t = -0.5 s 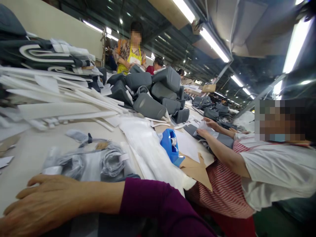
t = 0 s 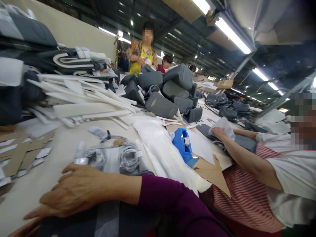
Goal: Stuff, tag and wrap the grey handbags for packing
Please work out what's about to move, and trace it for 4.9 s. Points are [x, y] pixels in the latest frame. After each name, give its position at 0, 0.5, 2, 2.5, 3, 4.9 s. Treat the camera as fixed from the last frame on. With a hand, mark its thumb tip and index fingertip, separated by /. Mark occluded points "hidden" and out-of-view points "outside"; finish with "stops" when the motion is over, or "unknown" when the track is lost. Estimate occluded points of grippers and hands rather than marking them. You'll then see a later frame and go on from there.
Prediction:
grey handbag with taped wrapping: hidden [98, 224] [61, 229] [95, 215] [91, 225] [114, 177]

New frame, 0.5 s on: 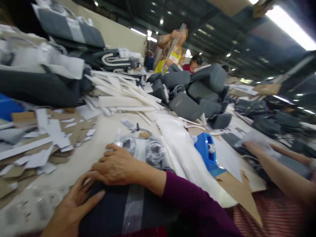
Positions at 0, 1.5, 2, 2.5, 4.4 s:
grey handbag with taped wrapping: [131, 197] [110, 191] [130, 190] [129, 196] [142, 163]
left hand: [106, 185]/[98, 168] [96, 223]/[103, 206] unknown
right hand: [92, 181]/[93, 177] [94, 169]/[102, 177] [93, 172]/[106, 171] [96, 166]/[108, 170] [95, 171]/[103, 172]

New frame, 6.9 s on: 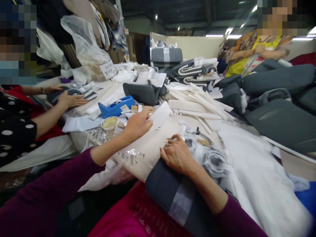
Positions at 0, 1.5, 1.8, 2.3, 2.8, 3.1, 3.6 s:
grey handbag with taped wrapping: [183, 188] [172, 184] [172, 185] [169, 170] [175, 179] [176, 178] [180, 185]
white foam strip: [157, 118] [144, 175] [146, 173] [152, 159] [156, 154] [158, 148] hidden
left hand: [151, 123]/[155, 114] [149, 162]/[160, 156] [132, 182]/[146, 178] [150, 172]/[149, 170] [152, 168]/[155, 164] [156, 176]/[156, 171] [169, 168]/[169, 157]
right hand: [160, 149]/[166, 157] [156, 152]/[162, 161] [156, 152]/[164, 162] [154, 152]/[158, 158] stops

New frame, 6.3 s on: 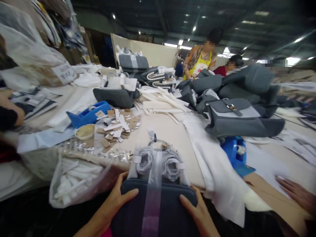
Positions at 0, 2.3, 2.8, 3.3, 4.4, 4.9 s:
grey handbag with taped wrapping: [156, 197] [147, 51] [145, 58] stops
grey handbag with buckle flap: [233, 117] [233, 117] [233, 117] [233, 117] [219, 115] [196, 132]
right hand: [183, 193]/[188, 183] [156, 52]/[160, 50] unknown

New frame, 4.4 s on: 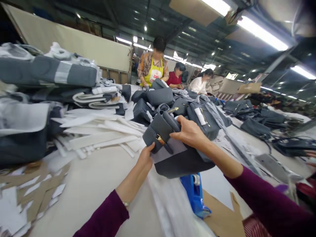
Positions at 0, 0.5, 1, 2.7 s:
grey handbag with buckle flap: [174, 149] [148, 199] outside outside
right hand: [171, 135]/[175, 124] outside/[65, 232] unknown

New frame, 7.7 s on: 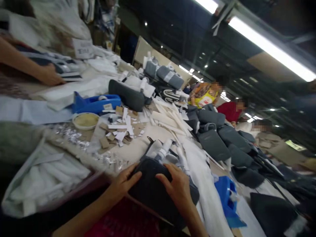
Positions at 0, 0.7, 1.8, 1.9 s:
right hand: [159, 173]/[162, 166] [159, 177]/[161, 167] [164, 181]/[163, 177] [163, 182]/[163, 178]

